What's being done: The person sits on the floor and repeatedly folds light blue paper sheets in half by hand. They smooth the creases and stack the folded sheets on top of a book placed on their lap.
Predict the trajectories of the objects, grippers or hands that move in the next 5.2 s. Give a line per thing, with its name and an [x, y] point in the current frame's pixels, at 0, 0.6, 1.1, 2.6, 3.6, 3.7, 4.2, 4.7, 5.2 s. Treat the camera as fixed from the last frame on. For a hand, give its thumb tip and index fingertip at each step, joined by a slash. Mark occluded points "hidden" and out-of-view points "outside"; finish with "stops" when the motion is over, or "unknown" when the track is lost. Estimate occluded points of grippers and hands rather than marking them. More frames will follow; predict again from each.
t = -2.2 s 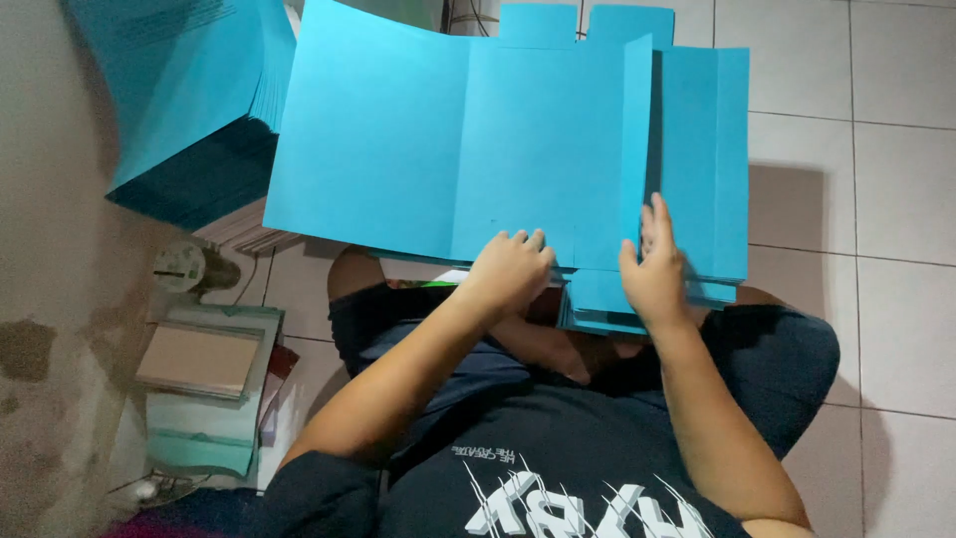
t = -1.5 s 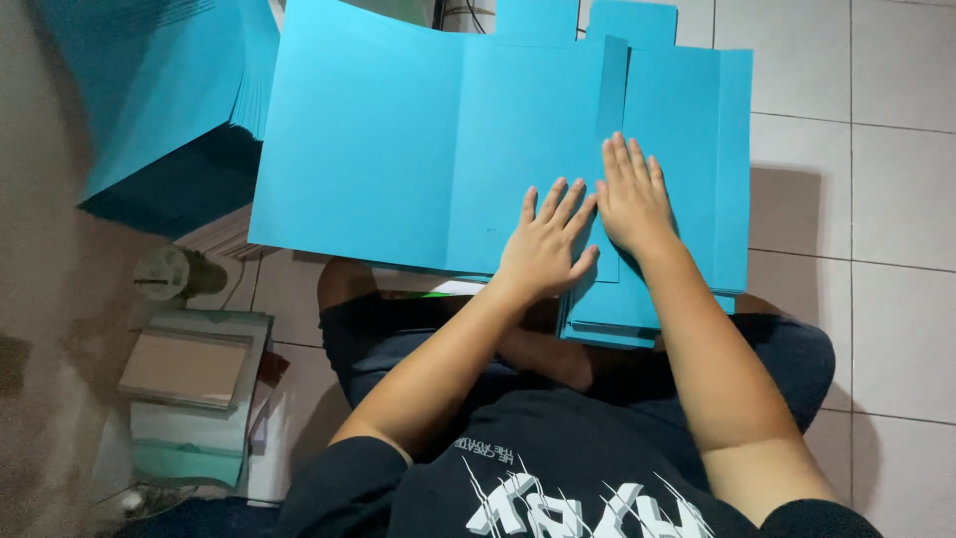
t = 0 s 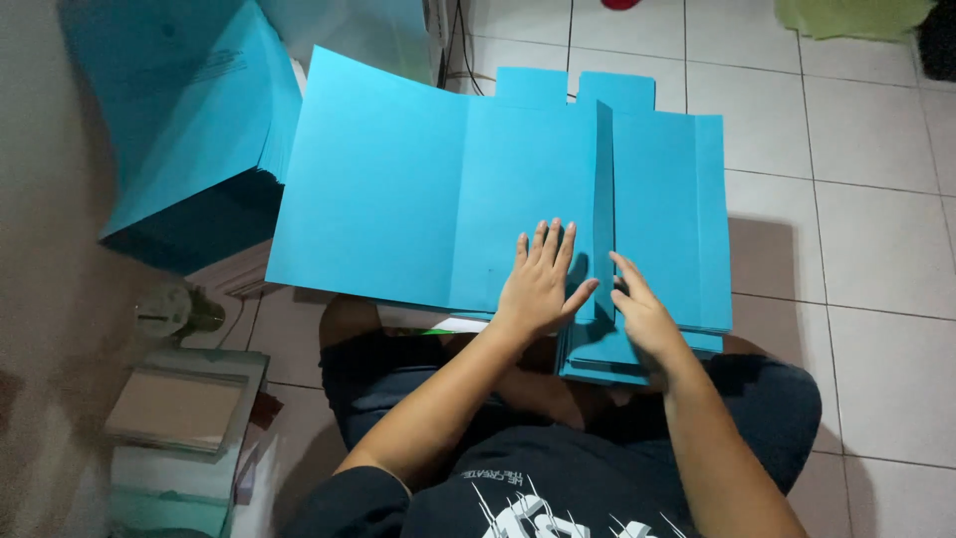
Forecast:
light blue paper folder sheet: [456, 197] [585, 245] [613, 253] [541, 223] [545, 228] [548, 228] [560, 226] [567, 230] [559, 227]
left hand: [597, 285]/[573, 227] [619, 424]/[638, 407] [455, 241]/[455, 240] [510, 210]/[484, 170] [505, 208]/[476, 172] [506, 208]/[477, 172] [561, 272]/[553, 232] [506, 198]/[487, 166] [502, 197]/[482, 165]
right hand: [617, 294]/[612, 253] [712, 291]/[703, 318] [718, 256]/[720, 240] [593, 171]/[619, 137] [603, 186]/[626, 151] [622, 202]/[650, 169] [628, 250]/[666, 219] [512, 214]/[511, 174] [633, 246]/[669, 213]

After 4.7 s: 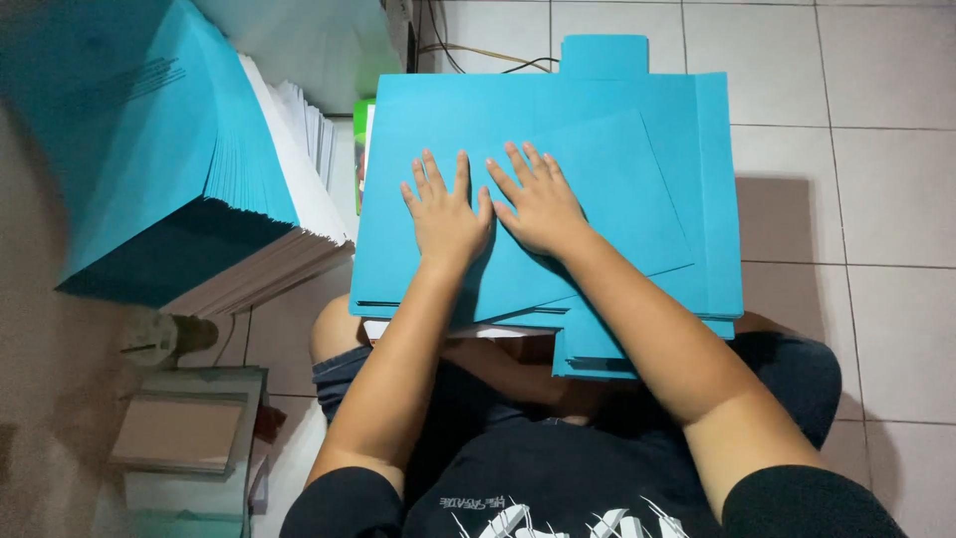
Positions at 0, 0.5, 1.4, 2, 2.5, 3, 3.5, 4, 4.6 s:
light blue paper folder sheet: [556, 217] [547, 216] [566, 197] [187, 142] [108, 150] [112, 149] [121, 140] stops
left hand: [485, 192]/[462, 157] [480, 191]/[455, 156] [456, 285]/[464, 285] [13, 222]/outside [71, 253]/[51, 226] [87, 247]/[62, 228] [439, 311]/[437, 284] [567, 363]/[575, 300] [564, 362]/[577, 302]
right hand: [494, 207]/[489, 163] [628, 231]/[665, 191] [661, 280]/[729, 253] [298, 193]/[269, 153] [157, 209]/[178, 158] [169, 197]/[195, 150] [524, 275]/[514, 246] [593, 369]/[598, 304] [588, 362]/[600, 303]

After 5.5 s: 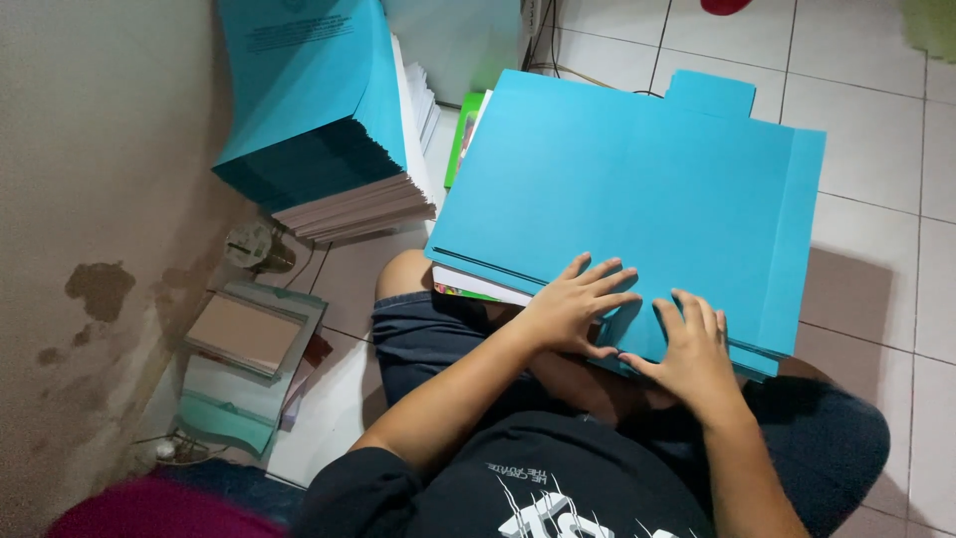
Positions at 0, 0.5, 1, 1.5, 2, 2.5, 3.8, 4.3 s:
left hand: [612, 354]/[639, 299] [609, 356]/[639, 300] [609, 354]/[639, 299] [607, 354]/[639, 299] [612, 355]/[638, 301] [610, 354]/[639, 300] [623, 350]/[635, 309] [626, 312]/[645, 292]
right hand: [629, 359]/[656, 305] [630, 358]/[653, 306] [642, 359]/[655, 307] [636, 359]/[655, 307] [629, 357]/[654, 309] [633, 357]/[651, 311] [656, 322]/[658, 326] [636, 319]/[664, 283]

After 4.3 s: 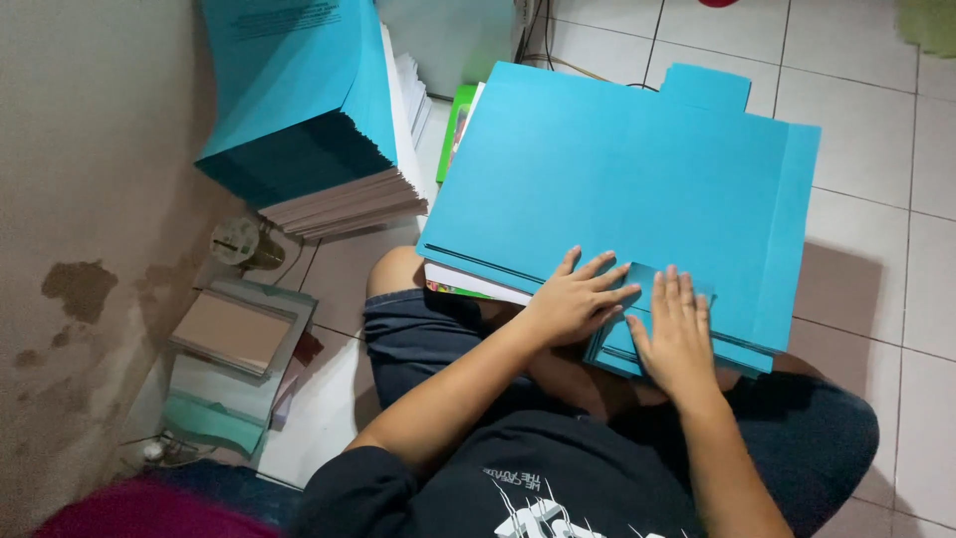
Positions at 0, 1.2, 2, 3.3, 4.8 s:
light blue paper folder sheet: [618, 205] [617, 192] [575, 179] [564, 188] [671, 233]
left hand: [620, 308]/[638, 288] [622, 304]/[628, 279] [620, 306]/[660, 290] [622, 340]/[674, 314] [524, 185]/[522, 193]
right hand: [629, 316]/[657, 279] [742, 323]/[742, 284] [673, 324]/[678, 291] [681, 273]/[706, 234] [792, 254]/[800, 255]

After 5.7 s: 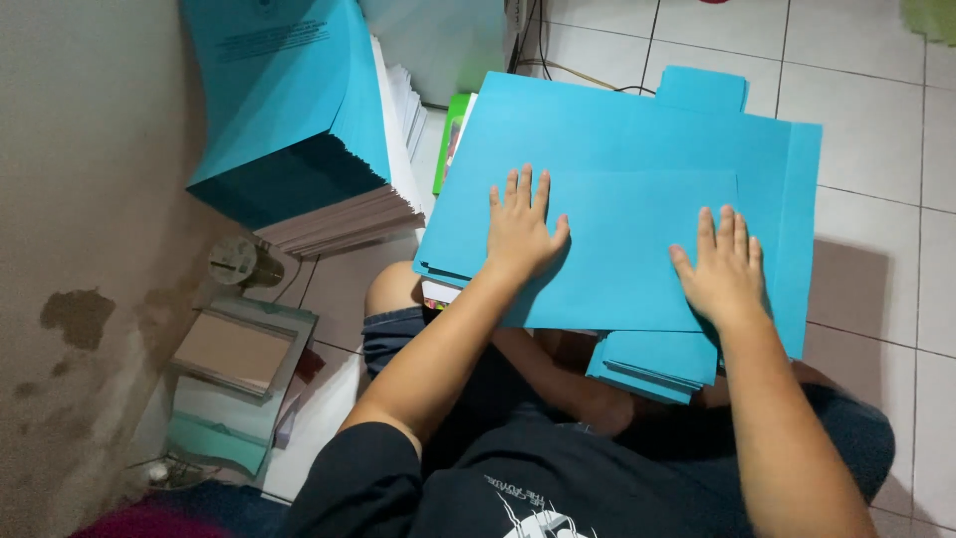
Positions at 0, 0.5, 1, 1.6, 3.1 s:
light blue paper folder sheet: [615, 250] [623, 247] [614, 248] [615, 248] [240, 108]
left hand: [562, 219]/[545, 176] [564, 214]/[546, 176] [576, 223]/[559, 181] [566, 218]/[555, 181] [120, 142]/[66, 109]
right hand: [671, 250]/[705, 215] [597, 199]/[614, 161] [694, 250]/[731, 216] [694, 227]/[727, 197] [356, 124]/[345, 62]

